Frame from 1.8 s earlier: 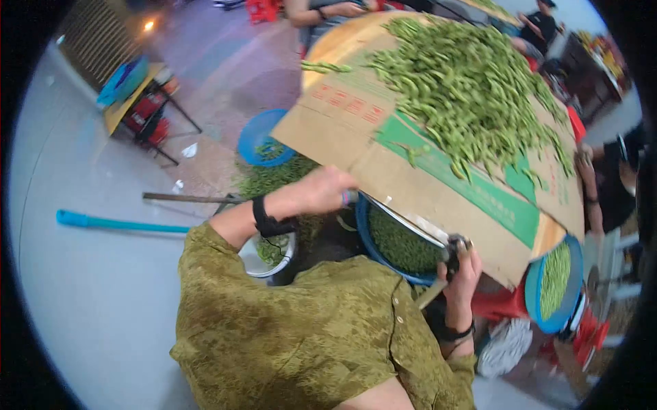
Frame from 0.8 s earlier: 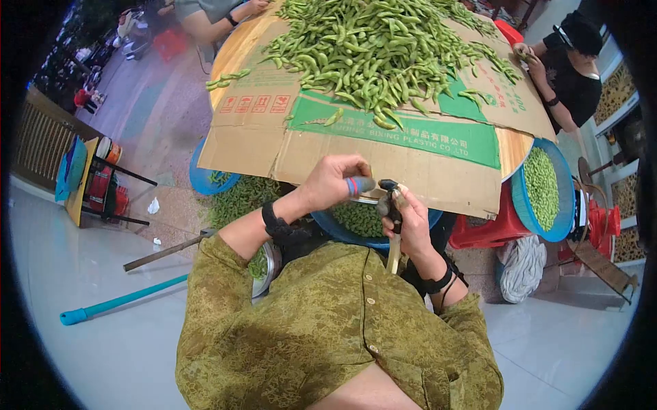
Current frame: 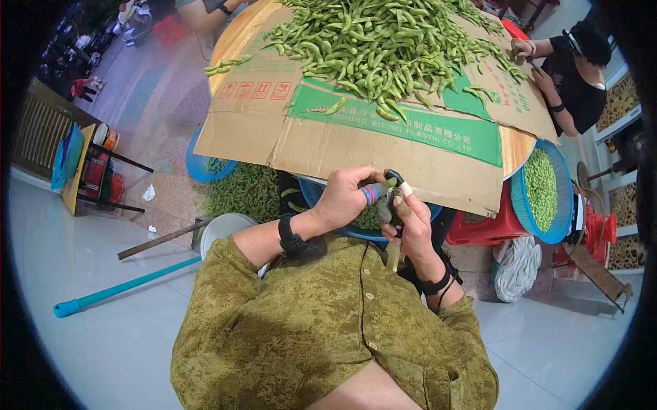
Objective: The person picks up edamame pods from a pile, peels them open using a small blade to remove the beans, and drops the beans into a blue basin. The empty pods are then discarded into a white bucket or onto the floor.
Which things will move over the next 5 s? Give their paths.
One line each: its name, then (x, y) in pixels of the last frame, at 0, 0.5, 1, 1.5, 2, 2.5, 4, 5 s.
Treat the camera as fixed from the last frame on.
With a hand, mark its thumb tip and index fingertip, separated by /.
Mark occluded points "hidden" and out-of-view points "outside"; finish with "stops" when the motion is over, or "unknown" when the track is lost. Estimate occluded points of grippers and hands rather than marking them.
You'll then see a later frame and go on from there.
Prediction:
small knife with cream handle: (394, 247) (397, 244) (404, 236) (409, 228) (398, 240) (400, 244) hidden hidden
green edamame pod: (390, 182) (387, 190) (367, 197) hidden hidden hidden hidden hidden
green edamame pod: (336, 107) (336, 107) (336, 107) (338, 101) (396, 177) (397, 184) (382, 207) hidden
left hand: (379, 188)/(383, 185) (377, 183)/(381, 184) (357, 193)/(365, 193) (333, 107)/(331, 101) (384, 179)/(387, 180) (383, 181)/(386, 178) (374, 210)/(385, 207) (310, 216)/(311, 207)
right hand: (397, 199)/(387, 178) (391, 204)/(388, 180) (392, 200)/(395, 186) (405, 178)/(402, 167) (404, 188)/(392, 170) (402, 197)/(393, 178) (394, 209)/(395, 196) (378, 232)/(373, 220)

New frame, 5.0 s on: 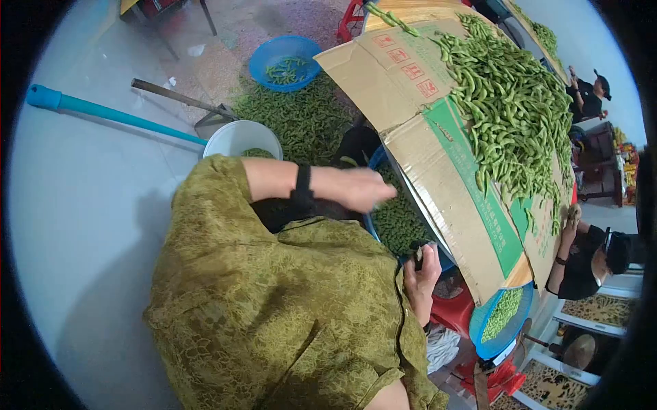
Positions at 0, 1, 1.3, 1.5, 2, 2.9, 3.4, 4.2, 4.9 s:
small knife with cream handle: hidden hidden hidden hidden (446, 272) (451, 274) (439, 279) (442, 288) (434, 275)
green edamame pod: hidden hidden hidden hidden hidden (478, 167) (472, 230) stops
left hand: (374, 204)/(379, 197) (389, 181)/(400, 175) (387, 180)/(399, 173) (379, 172)/(392, 165) (341, 170)/(342, 168) (473, 167)/(477, 163) (463, 225)/(462, 228) stops
right hand: (413, 259)/(421, 249) (471, 242)/(475, 237) (471, 242)/(475, 237) (471, 242)/(476, 237) (468, 243)/(474, 239) (480, 245)/(483, 229) (470, 246)/(473, 224) (475, 248)/(472, 229) (465, 239)/(464, 228)

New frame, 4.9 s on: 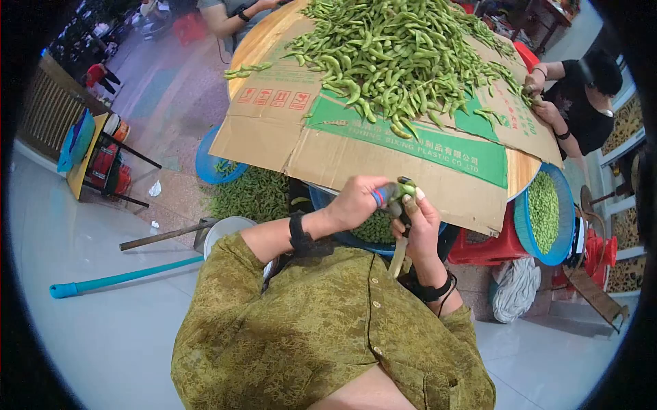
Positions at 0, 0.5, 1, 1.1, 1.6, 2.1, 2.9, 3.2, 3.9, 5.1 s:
green edamame pod: (406, 190) (401, 204) (393, 206) (395, 211) (386, 222) (382, 209) (379, 226) (377, 225) (380, 233) (378, 232)
left hand: (391, 190)/(398, 193) (386, 215)/(388, 210) (377, 216)/(381, 208) (375, 224)/(381, 215) (369, 231)/(381, 222) (370, 214)/(374, 203) (367, 226)/(378, 208) (368, 223)/(375, 210) (373, 224)/(379, 212) (374, 219)/(377, 206)
right hand: (406, 198)/(399, 188) (402, 211)/(409, 188) (405, 212)/(408, 195) (403, 212)/(406, 198) (395, 222)/(396, 203) (399, 219)/(406, 203) (382, 227)/(385, 218) (383, 229)/(385, 218) (387, 238)/(386, 225) (384, 221)/(389, 214)

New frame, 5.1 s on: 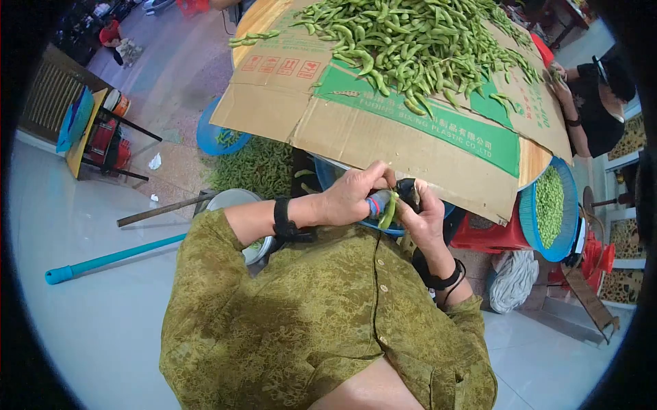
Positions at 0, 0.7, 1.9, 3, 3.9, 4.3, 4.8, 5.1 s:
green edamame pod: (388, 211) (367, 221) hidden hidden hidden hidden hidden hidden
green edamame pod: (380, 83) (380, 83) (397, 109) (403, 180) (413, 171) (406, 175) (403, 195) (400, 188)
left hand: (385, 197)/(389, 183) (363, 201)/(366, 201) (379, 127)/(382, 118) (386, 186)/(391, 188) (406, 174)/(412, 167) (395, 178)/(400, 174) (388, 204)/(397, 204) (389, 192)/(396, 195)
right hand: (395, 199)/(400, 193) (401, 209)/(407, 198) (421, 177)/(410, 168) (414, 192)/(403, 175) (422, 182)/(414, 180) (411, 182)/(418, 174) (412, 193)/(417, 179) (409, 194)/(413, 185)

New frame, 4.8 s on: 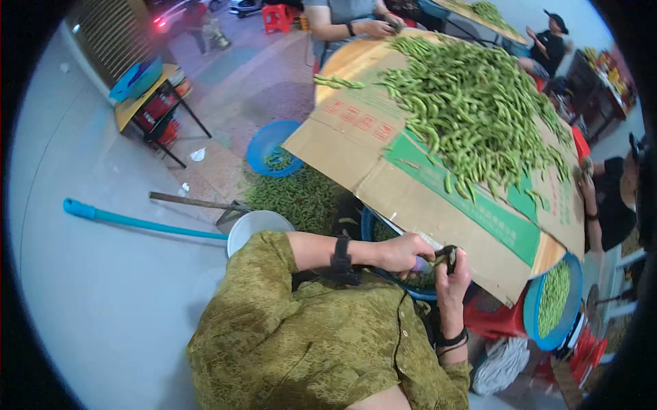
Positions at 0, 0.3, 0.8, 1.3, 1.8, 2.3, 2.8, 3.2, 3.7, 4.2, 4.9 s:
green edamame pod: (448, 182) (448, 182) (448, 182) (448, 182) (450, 183) (453, 238) (450, 243) (453, 248) (456, 239) (448, 243) (435, 256)
left hand: (423, 267)/(429, 269) (426, 258)/(431, 261) (429, 254)/(433, 261) (360, 236)/(362, 228) (447, 179)/(452, 178) (443, 241)/(445, 242) (440, 244)/(441, 245) (443, 249)/(443, 251) (448, 244)/(451, 241) (440, 243)/(440, 247) (418, 264)/(421, 256)
right hand: (443, 263)/(451, 252) (441, 263)/(447, 257) (435, 264)/(445, 258) (438, 273)/(443, 260) (448, 263)/(442, 255) (459, 254)/(454, 235) (453, 256)/(448, 240) (458, 259)/(448, 243) (462, 251)/(455, 233) (448, 252)/(457, 240) (444, 266)/(451, 253)

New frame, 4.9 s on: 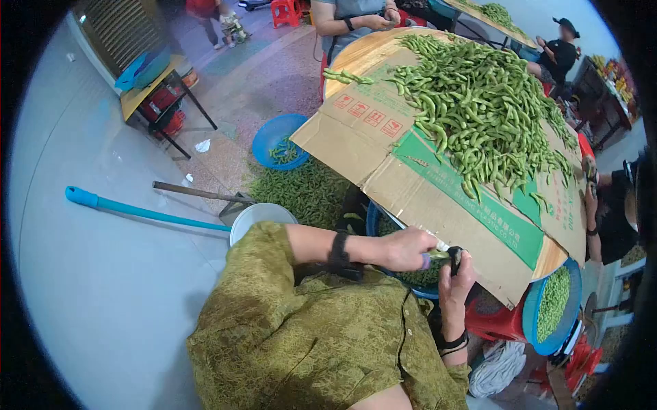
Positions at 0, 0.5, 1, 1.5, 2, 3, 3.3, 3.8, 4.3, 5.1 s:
green edamame pod: (439, 137) (439, 137) (444, 146) (460, 233) (455, 230) (463, 238) (463, 240) (447, 252) (437, 257) (365, 233)
left hand: (423, 262)/(426, 254) (422, 176)/(424, 173) (442, 157)/(439, 153) (445, 237)/(449, 236) (446, 237)/(452, 232) (453, 243)/(463, 235) (448, 242)/(450, 246) (430, 259)/(438, 258) (431, 263)/(437, 263) (343, 237)/(346, 233)
right hand: (448, 265)/(456, 252) (445, 263)/(450, 250) (467, 251)/(463, 237) (466, 247)/(460, 230) (463, 248)/(461, 231) (466, 250)/(461, 235) (460, 252)/(459, 239) (442, 259)/(460, 244) (445, 263)/(453, 250) (438, 266)/(442, 258)

